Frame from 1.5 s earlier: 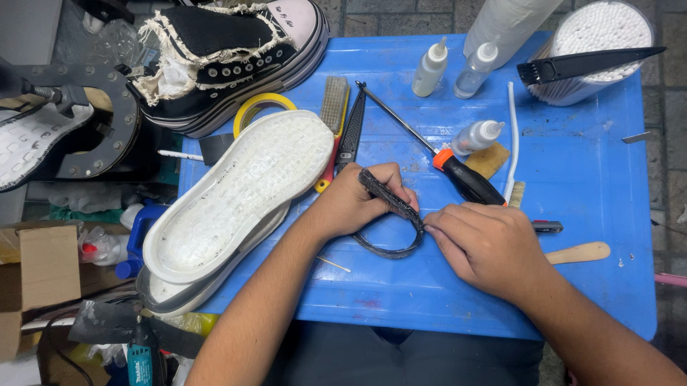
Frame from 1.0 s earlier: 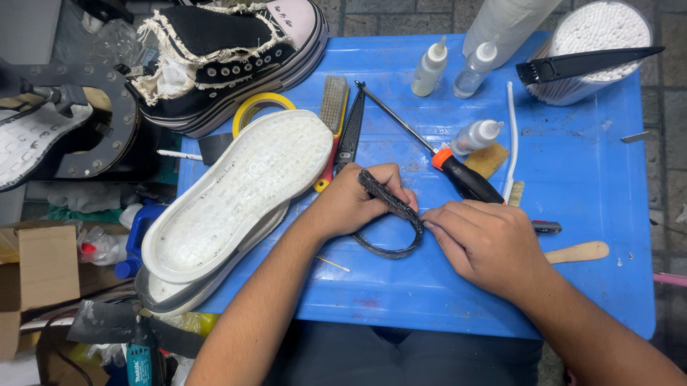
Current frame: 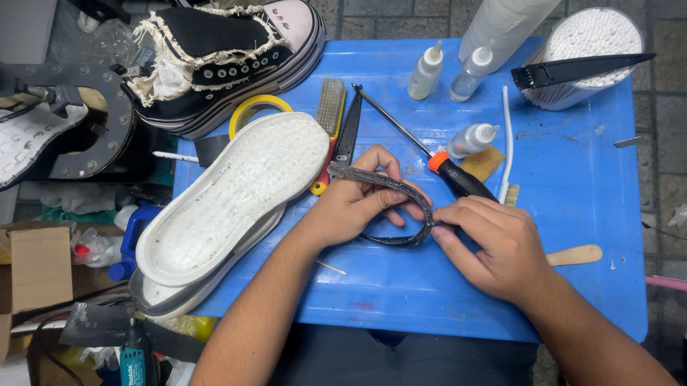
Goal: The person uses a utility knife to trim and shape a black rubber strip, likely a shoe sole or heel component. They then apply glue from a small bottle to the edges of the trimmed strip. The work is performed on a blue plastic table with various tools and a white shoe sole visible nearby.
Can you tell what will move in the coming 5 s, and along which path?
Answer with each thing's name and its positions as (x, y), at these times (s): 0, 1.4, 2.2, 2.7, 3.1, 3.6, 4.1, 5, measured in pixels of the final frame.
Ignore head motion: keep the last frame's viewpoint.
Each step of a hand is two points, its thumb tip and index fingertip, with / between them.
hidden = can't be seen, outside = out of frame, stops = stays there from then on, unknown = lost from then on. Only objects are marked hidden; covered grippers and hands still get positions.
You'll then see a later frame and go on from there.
black curved rubber strip: (412, 196) (436, 196) (425, 210) (415, 169) (418, 166) (418, 165) (410, 157) (405, 155)
red and black utility knife: hidden hidden (480, 213) (481, 187) hidden hidden hidden (541, 214)
left hand: (402, 190)/(394, 181) (402, 188)/(421, 167) (408, 201)/(426, 185) (397, 173)/(398, 168) (403, 173)/(403, 167) (401, 169)/(402, 163) (391, 159)/(394, 155) (381, 150)/(389, 146)
right hand: (435, 231)/(437, 218) (458, 202)/(456, 181) (449, 201)/(446, 172) (466, 184)/(476, 170) (447, 177)/(441, 158) (443, 198)/(434, 182) (428, 218)/(417, 203) (429, 228)/(419, 214)

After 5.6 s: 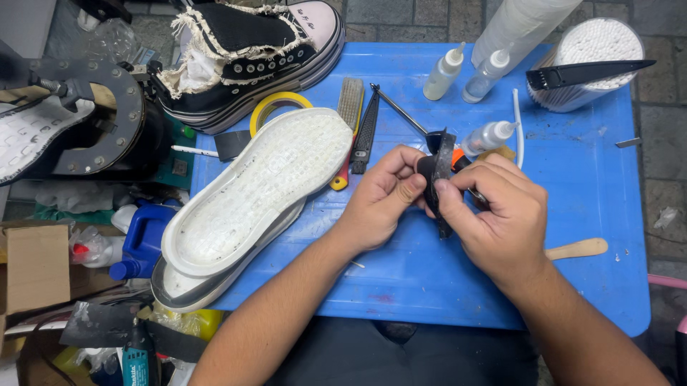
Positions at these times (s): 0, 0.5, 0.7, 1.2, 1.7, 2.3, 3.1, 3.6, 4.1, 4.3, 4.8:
black curved rubber strip: (438, 174) (444, 178) (422, 160) (412, 162) (403, 164) (400, 268) (406, 243) (419, 200) (415, 183) (416, 187) (424, 211)
red and black utility knife: (479, 199) (483, 194) (478, 208) (467, 241) (495, 224) (491, 225) (494, 227) (533, 222) (510, 233) (508, 231) (503, 227)
left hand: (418, 176)/(428, 169) (425, 186)/(434, 177) (405, 167)/(416, 159) (430, 203)/(428, 138) (399, 168)/(418, 143) (432, 233)/(426, 216) (414, 239)/(438, 210) (417, 210)/(425, 179) (389, 181)/(382, 180) (399, 197)/(377, 195) (413, 223)/(440, 201)
right hand: (436, 186)/(448, 188) (446, 180)/(455, 181) (436, 208)/(442, 187) (430, 233)/(450, 223) (458, 194)/(471, 186) (446, 200)/(458, 191) (447, 200)/(462, 190) (485, 181)/(506, 180) (445, 219)/(473, 197) (446, 214)/(468, 196) (457, 201)/(462, 188)

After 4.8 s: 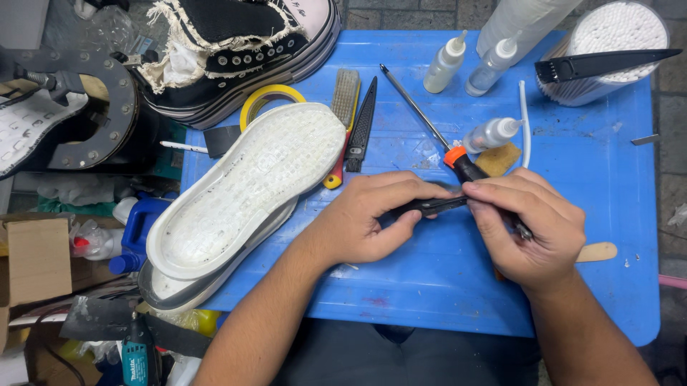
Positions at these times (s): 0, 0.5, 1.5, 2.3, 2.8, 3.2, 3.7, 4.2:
black curved rubber strip: (432, 206) (435, 210) (406, 180) (442, 174) (421, 193) (443, 177) stops
red and black utility knife: (517, 225) (524, 212) (477, 229) (484, 224) (499, 201) (492, 198) (486, 205) hidden
left hand: (419, 219)/(449, 195) (437, 235)/(454, 197) (388, 158)/(401, 152) (446, 225)/(441, 199) (410, 181)/(418, 181) (423, 197)/(427, 191) stops
right hand: (468, 195)/(474, 182) (494, 184)/(491, 170) (435, 217)/(436, 198) (452, 208)/(463, 200) (489, 203)/(504, 185) (467, 185)/(472, 170) (456, 190)/(460, 177) (445, 201)/(448, 192)

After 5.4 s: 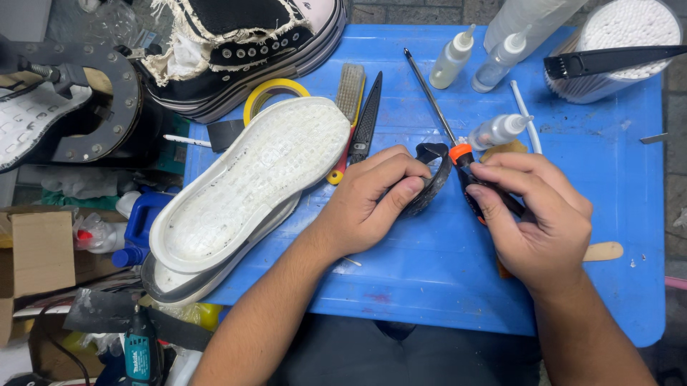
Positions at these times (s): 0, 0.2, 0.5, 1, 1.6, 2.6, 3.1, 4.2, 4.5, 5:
black curved rubber strip: (437, 177) (438, 174) (436, 173) (424, 176) (434, 176) (423, 172) (430, 175) (412, 161) (396, 159) (406, 166)
red and black utility knife: (509, 200) (499, 204) (486, 209) (464, 218) (481, 201) (484, 211) hidden (538, 210) (543, 199) (550, 201)
left hand: (419, 184)/(422, 182) (422, 186)/(425, 181) (419, 184)/(423, 178) (415, 171)/(421, 167) (421, 171)/(428, 172) (416, 164)/(409, 171) (421, 167)/(418, 172) (403, 147)/(401, 162) (371, 133)/(388, 140) (391, 151)/(394, 152)
right hand: (470, 186)/(479, 165) (456, 197)/(459, 185) (449, 202)/(446, 190) (435, 223)/(425, 210) (446, 204)/(438, 193) (447, 207)/(458, 193) (457, 198)/(451, 188) (435, 227)/(421, 215) (446, 230)/(434, 220) (440, 230)/(431, 215)

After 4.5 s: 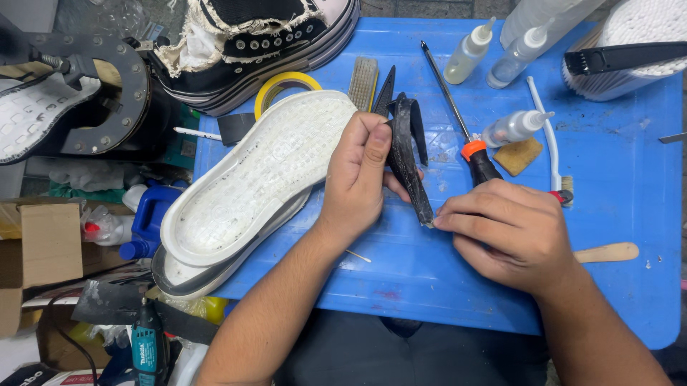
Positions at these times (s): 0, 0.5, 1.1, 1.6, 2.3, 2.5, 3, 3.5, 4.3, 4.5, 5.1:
black curved rubber strip: (405, 155) (414, 163) (422, 167) (423, 167) (397, 157) (394, 155) (387, 140) (449, 181) (466, 288) (453, 285) (458, 188)
red and black utility knife: (554, 198) (561, 201) (566, 209) (569, 212) (492, 213) (488, 204) (551, 176) (583, 197) stops
left hand: (381, 129)/(396, 137) (400, 147)/(402, 149) (414, 153)/(409, 155) (416, 156)/(409, 157) (376, 143)/(387, 148) (368, 142)/(387, 152) (349, 116)/(385, 142) (429, 178)/(440, 189) (453, 278)/(479, 260) (435, 263)/(446, 250) (437, 348)/(442, 344)
right hand: (453, 229)/(443, 218) (448, 228)/(439, 213) (447, 229)/(438, 215) (449, 223)/(440, 210) (459, 221)/(483, 185) (487, 207)/(506, 181) (534, 171)/(526, 157) (580, 184)/(603, 159) (482, 261)/(445, 212) (472, 255)/(448, 218) (492, 207)/(483, 181)

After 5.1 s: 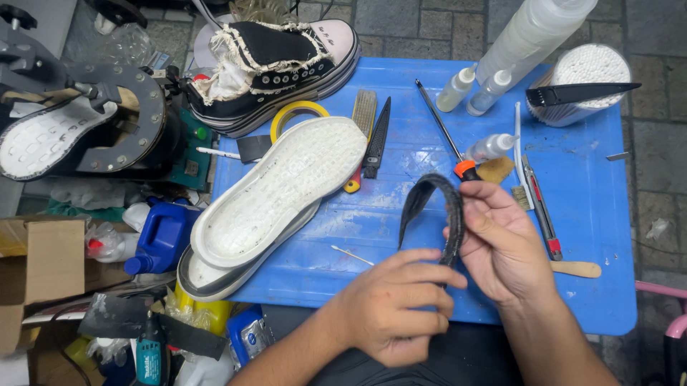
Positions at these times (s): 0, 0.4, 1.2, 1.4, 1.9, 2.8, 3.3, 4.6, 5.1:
black curved rubber strip: (445, 195) (467, 215) (448, 238) (452, 249) (429, 249) (395, 223) (390, 219) (391, 221) (371, 214)
small clear glue bottle: (488, 93) (488, 93) (488, 93) (488, 93) (488, 93) (488, 93) (488, 93) (519, 132) (442, 177)
left hand: (432, 327)/(436, 321) (439, 313)/(412, 305) (426, 296)/(434, 278) (425, 305)/(439, 276) (409, 255)/(418, 254) (384, 233)/(391, 227) (379, 230)/(385, 223) (380, 228)/(387, 224) (355, 212)/(366, 209)
right hand: (473, 212)/(465, 192) (497, 238)/(491, 224) (487, 206)/(478, 199) (483, 209)/(472, 203) (470, 215)/(457, 207) (473, 104)/(462, 78) (541, 84)/(533, 60) (532, 137)/(548, 100) (421, 179)/(459, 168)

